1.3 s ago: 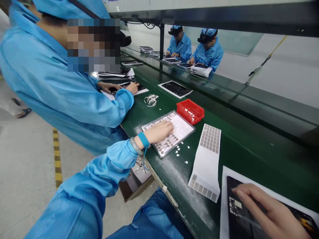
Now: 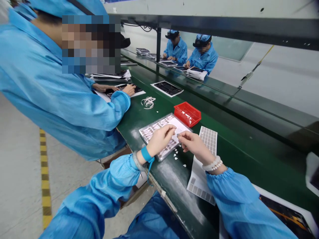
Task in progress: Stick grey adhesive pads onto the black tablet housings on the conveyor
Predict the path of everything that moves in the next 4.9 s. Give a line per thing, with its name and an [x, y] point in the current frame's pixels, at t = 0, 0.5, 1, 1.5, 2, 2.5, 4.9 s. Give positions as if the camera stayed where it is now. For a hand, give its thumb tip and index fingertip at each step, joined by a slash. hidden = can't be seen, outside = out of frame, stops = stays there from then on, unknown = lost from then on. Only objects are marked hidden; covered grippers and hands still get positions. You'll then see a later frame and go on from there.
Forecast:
black tablet housing on white liner: [282, 219] [282, 219] [282, 219] [282, 219] [277, 226] [262, 219] [214, 113]
black tablet housing on white liner: [316, 178] [316, 178] [316, 178] [316, 178] [316, 178] [316, 178] [280, 144]
small grey adhesive piece: [177, 135] [182, 136] [184, 137] [225, 174] outside outside hidden
left hand: [176, 133]/[178, 134] [183, 137]/[180, 137] [182, 135]/[181, 139] [226, 178]/[220, 181] outside outside unknown
right hand: [178, 138]/[178, 140] [183, 137]/[180, 138] [188, 138]/[185, 140] [229, 177]/[224, 178] outside outside [303, 150]/[307, 151]

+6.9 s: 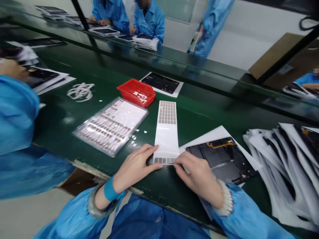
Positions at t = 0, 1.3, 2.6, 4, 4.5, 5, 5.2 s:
black tablet housing on white liner: [222, 163] [223, 163] [226, 163] [224, 166] [215, 158] stops
grey adhesive pad: [173, 161] [198, 165] [199, 169] hidden hidden hidden hidden
small grey adhesive piece: hidden hidden hidden hidden hidden [114, 102] [130, 114]
left hand: [160, 162]/[159, 146] [192, 166]/[193, 168] [198, 170]/[197, 165] [198, 173]/[201, 169] [106, 107]/[109, 110] [116, 106]/[117, 108] [127, 114]/[129, 117]
right hand: [180, 162]/[178, 165] [201, 161]/[201, 167] [213, 154]/[210, 159] [213, 159]/[212, 161] unknown

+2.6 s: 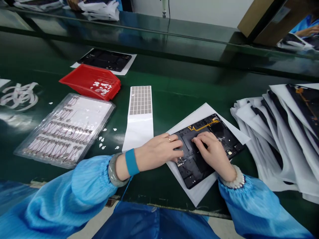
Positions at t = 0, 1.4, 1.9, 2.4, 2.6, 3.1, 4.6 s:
black tablet housing on white liner: [205, 149] [205, 151] [195, 144] stops
small grey adhesive piece: hidden hidden hidden [53, 103] [73, 116] [71, 138] [167, 164]
left hand: [179, 160]/[178, 154] [176, 165]/[180, 159] [46, 112]/[56, 114] [58, 108]/[64, 110] [67, 116]/[73, 119] [57, 141]/[73, 135] [169, 167]/[168, 169]

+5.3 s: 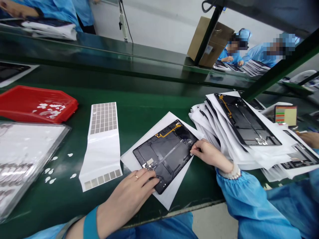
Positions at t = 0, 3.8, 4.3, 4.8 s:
black tablet housing on white liner: [167, 155] [50, 94] stops
white sheet of grey adhesive pads: [102, 145] [97, 148] [102, 142] [105, 139]
left hand: [153, 185]/[159, 183] [79, 181]/[79, 162] [117, 177]/[114, 172] [107, 168]/[107, 170]

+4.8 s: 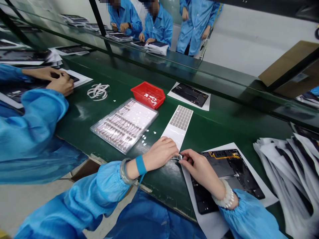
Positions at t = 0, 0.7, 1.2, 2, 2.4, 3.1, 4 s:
black tablet housing on white liner: [225, 179] [225, 179] [223, 175] [220, 169] stops
white sheet of grey adhesive pads: [177, 131] [172, 129] [170, 136] stops
grey adhesive pad: [179, 157] [179, 157] [203, 175] [202, 173] [198, 174] stops
left hand: [179, 154]/[175, 155] [181, 159]/[176, 157] [196, 180]/[196, 174] [197, 174]/[195, 171] [192, 174]/[193, 174] [192, 174]/[193, 175] [191, 176]/[198, 173]
right hand: [181, 159]/[180, 156] [182, 156]/[182, 159] [205, 174]/[204, 178] [205, 171]/[205, 177] [201, 170]/[202, 179] stops

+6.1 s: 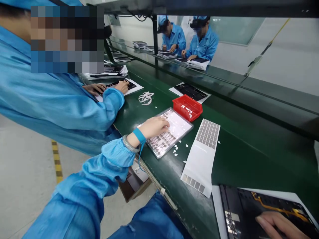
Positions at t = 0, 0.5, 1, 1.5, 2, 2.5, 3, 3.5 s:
black tablet housing on white liner: [267, 216] [267, 216] [267, 216] [267, 216] [267, 216] [267, 216] [261, 225] [258, 223]
small grey adhesive piece: hidden [167, 119] [177, 144] [177, 143] [189, 148] outside outside outside
left hand: [167, 129]/[168, 128] [166, 122]/[166, 125] [175, 150]/[176, 151] [175, 144]/[176, 143] [173, 133]/[180, 125] outside outside outside

